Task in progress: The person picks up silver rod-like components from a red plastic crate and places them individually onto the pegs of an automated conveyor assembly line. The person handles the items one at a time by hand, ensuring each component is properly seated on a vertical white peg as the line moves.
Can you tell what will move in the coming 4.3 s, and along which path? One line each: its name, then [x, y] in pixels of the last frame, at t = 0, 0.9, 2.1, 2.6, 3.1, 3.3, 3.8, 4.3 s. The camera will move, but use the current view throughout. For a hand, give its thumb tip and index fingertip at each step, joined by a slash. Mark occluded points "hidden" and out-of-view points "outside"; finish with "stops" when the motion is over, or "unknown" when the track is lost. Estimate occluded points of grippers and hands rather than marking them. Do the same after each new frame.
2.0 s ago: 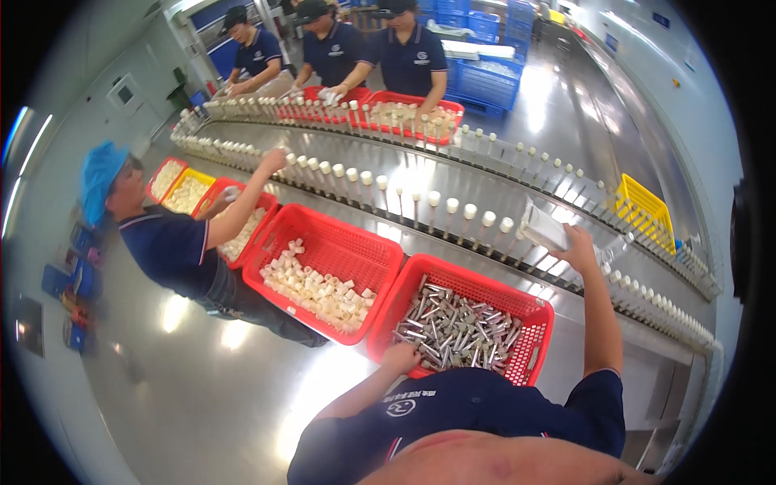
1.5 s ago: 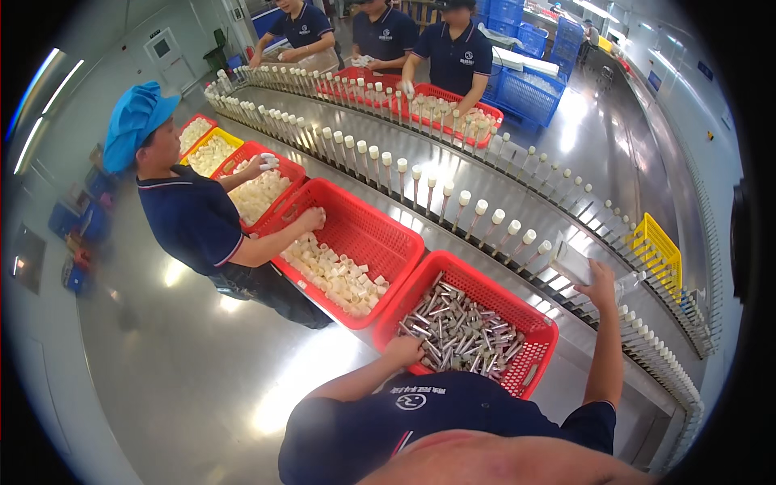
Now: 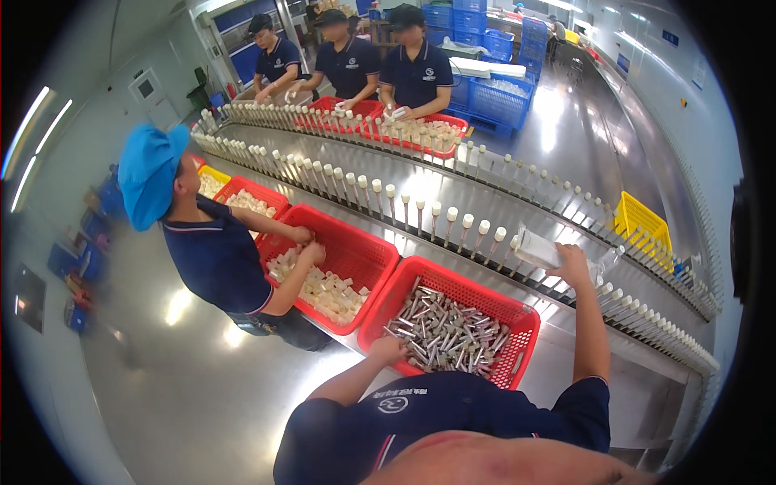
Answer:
white wrapped rectangular pressing block: [548, 256] [560, 238] [577, 252] [571, 253] [573, 264] [577, 262] [576, 272] [584, 273]
left hand: [406, 350]/[399, 350] [432, 340]/[422, 342] [423, 341]/[417, 343] [421, 345]/[415, 346] [421, 349]/[414, 352] [423, 354]/[413, 355] stops
right hand: [548, 274]/[556, 243] [557, 254]/[563, 228] [578, 273]/[585, 246] [571, 272]/[579, 246] [572, 282]/[579, 253] [575, 282]/[582, 254] [574, 290]/[581, 261] [581, 293]/[588, 264]

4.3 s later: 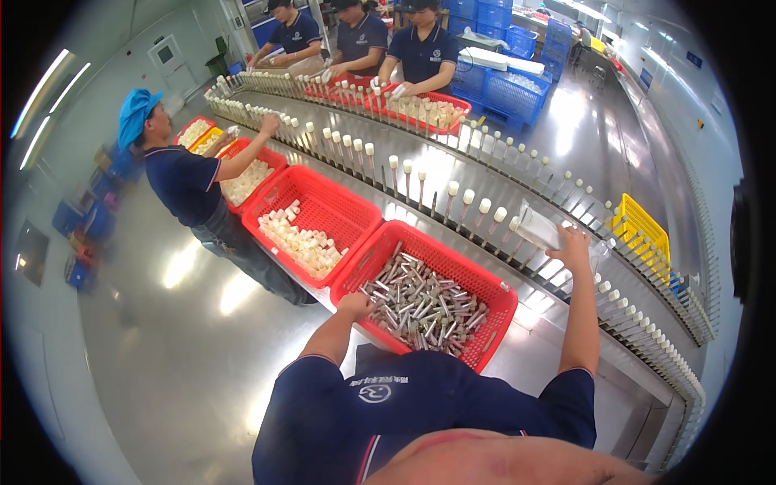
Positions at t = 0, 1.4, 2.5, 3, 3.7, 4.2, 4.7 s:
white wrapped rectangular pressing block: [552, 235] [547, 235] [548, 225] [554, 228] [550, 227] [559, 227] [562, 248]
left hand: [373, 306]/[367, 307] [372, 303]/[367, 303] [380, 291]/[375, 293] [384, 304]/[379, 304] [382, 298]/[377, 299] [386, 305]/[381, 305] [390, 313]/[383, 313]
right hand: [548, 257]/[558, 226] [545, 255]/[554, 224] [547, 244]/[554, 217] [551, 245]/[558, 218] [546, 243]/[552, 215] [556, 246]/[563, 216] [561, 265]/[569, 237]

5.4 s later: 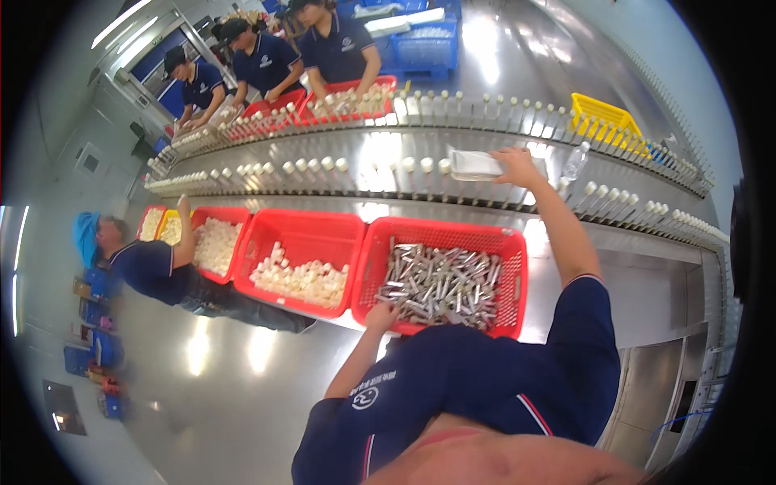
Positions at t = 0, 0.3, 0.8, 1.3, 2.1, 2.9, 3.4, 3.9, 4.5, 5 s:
white wrapped rectangular pressing block: [495, 166] [447, 151] [381, 145] [347, 145] [333, 149] [339, 139] [336, 141] [330, 135] [332, 147] [320, 146]
left hand: [396, 314]/[391, 316] [342, 283]/[347, 286] [308, 243]/[322, 233] [338, 158]/[348, 131] [320, 161]/[335, 140] [326, 154]/[336, 127] [322, 157]/[333, 131] [318, 152]/[327, 125] [317, 161]/[329, 138] [309, 162]/[321, 138]
right hand: [497, 188]/[492, 156] [451, 171]/[449, 140] [383, 164]/[381, 136] [350, 168]/[345, 144] [420, 297]/[426, 293] [438, 305]/[441, 300] [433, 306]/[436, 300] stops

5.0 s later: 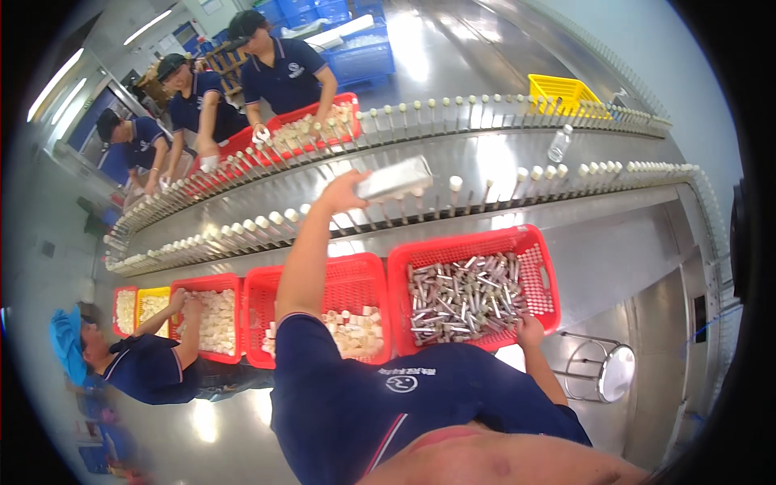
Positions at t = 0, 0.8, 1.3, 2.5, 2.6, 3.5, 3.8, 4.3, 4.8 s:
white wrapped rectangular pressing block: [378, 184] [403, 187] [389, 185] [366, 195] [362, 185] [341, 191] stops
left hand: [370, 207]/[375, 173] [399, 209]/[395, 177] [392, 206]/[386, 170] [368, 215]/[359, 184] [364, 205]/[354, 174] [346, 212]/[336, 180] [339, 212]/[331, 182] stops
right hand: [522, 322]/[522, 315] [526, 328]/[526, 322] [533, 332]/[533, 327] [531, 332]/[531, 324] [531, 329]/[530, 322] [526, 334]/[526, 328] [526, 325]/[527, 326] [526, 323]/[525, 316] [525, 327]/[525, 319]

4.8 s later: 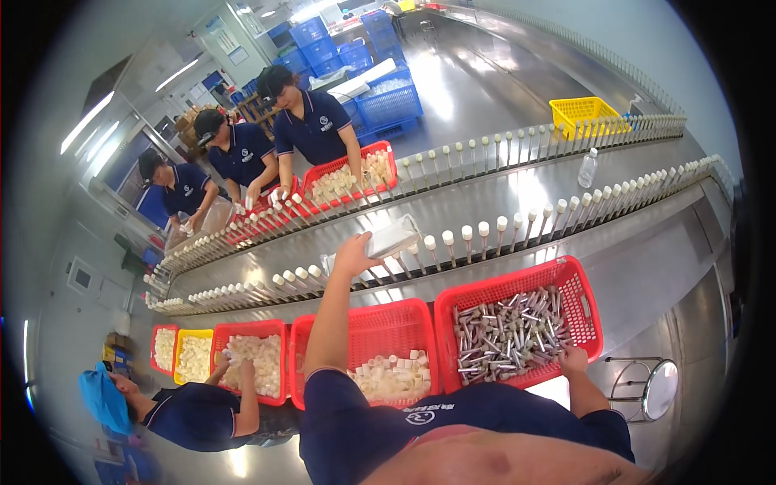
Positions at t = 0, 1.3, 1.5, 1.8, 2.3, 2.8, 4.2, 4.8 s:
white wrapped rectangular pressing block: [377, 244] [379, 240] [382, 229] [388, 244] [385, 245] [379, 246] [394, 242] [396, 244]
left hand: [381, 263]/[369, 235] [379, 257]/[371, 230] [381, 247]/[372, 219] [389, 262]/[380, 234] [386, 262]/[377, 233] [382, 263]/[374, 236] [393, 260]/[387, 231] [401, 262]/[395, 229]

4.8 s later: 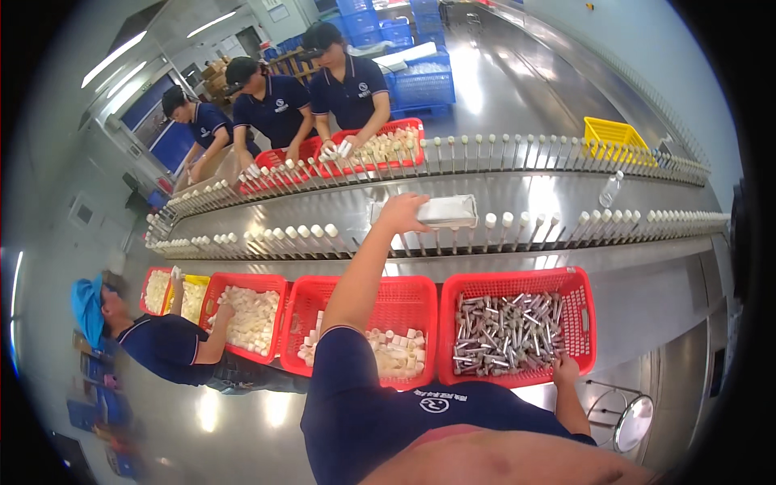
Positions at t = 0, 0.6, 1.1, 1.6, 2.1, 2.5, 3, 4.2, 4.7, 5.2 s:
white wrapped rectangular pressing block: [424, 212] [406, 211] [398, 202] [397, 198] [383, 200] [380, 205] [378, 204] [392, 214] [385, 211] [382, 205]
left hand: [427, 231]/[425, 198] [410, 232]/[405, 198] [404, 222]/[397, 189] [402, 216]/[395, 181] [388, 220]/[381, 185] [385, 225]/[381, 192] [382, 224]/[377, 192] [395, 231]/[393, 200] [388, 226]/[385, 195] [385, 223]/[382, 193]

